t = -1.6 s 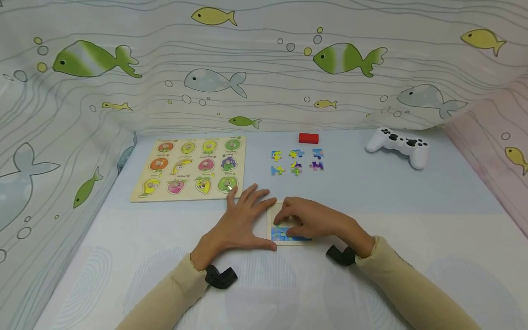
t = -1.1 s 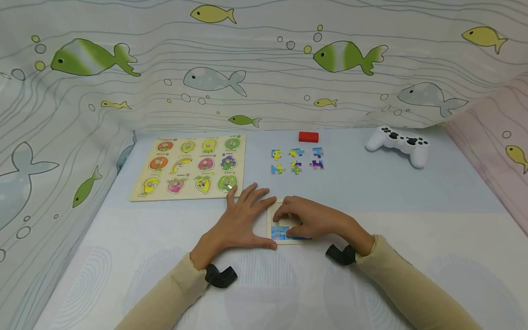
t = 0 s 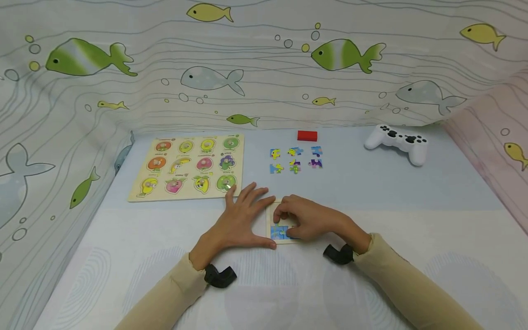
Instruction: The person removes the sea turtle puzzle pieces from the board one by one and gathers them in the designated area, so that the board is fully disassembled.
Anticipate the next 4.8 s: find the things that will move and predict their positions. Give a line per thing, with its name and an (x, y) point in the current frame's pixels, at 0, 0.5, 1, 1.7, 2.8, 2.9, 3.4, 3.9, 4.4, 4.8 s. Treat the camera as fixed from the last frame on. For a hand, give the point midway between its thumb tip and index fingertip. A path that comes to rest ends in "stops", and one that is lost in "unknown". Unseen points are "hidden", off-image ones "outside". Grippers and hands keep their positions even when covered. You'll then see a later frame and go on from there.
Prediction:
blue corner puzzle piece: (276, 233) (276, 233) (277, 232) (277, 231) (281, 188) (280, 187) (278, 185) stops
right hand: (278, 230) (278, 229) (276, 229) (273, 226) (279, 184) (277, 182) (274, 181) (272, 185) stops

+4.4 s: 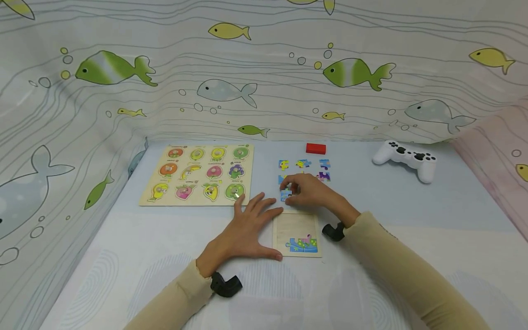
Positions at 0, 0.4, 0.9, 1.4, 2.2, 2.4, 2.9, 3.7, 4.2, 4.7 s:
right hand: (279, 197) (278, 198) (277, 197) (282, 199) (296, 242) (298, 244) (294, 241) stops

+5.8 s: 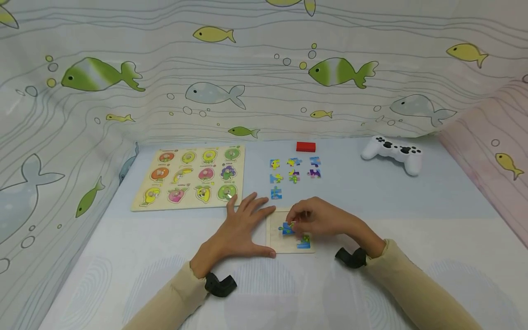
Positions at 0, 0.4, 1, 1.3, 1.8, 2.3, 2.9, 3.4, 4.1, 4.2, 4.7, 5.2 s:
blue and green edge puzzle piece: (289, 228) (293, 216) (299, 203) (298, 198) (295, 195) stops
right hand: (286, 229) (290, 216) (297, 204) (297, 198) (292, 194) (291, 197) (290, 197) (290, 195) (291, 194) (291, 193) (295, 201) (294, 220)

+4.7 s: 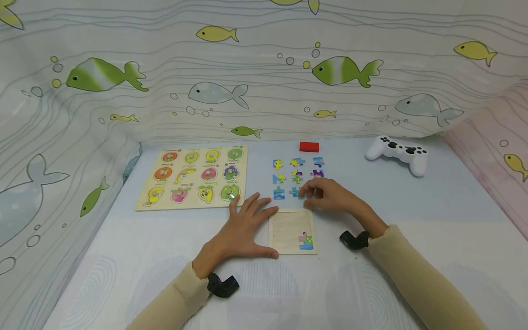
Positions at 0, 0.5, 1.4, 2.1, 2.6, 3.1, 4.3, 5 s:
pink, green and blue corner puzzle piece: (306, 241) (306, 241) (306, 241) (306, 241) (305, 240) (304, 240) (314, 205) (324, 194)
right hand: (298, 202) (297, 221) (299, 241) (299, 245) (299, 243) (298, 240) (310, 204) (319, 192)

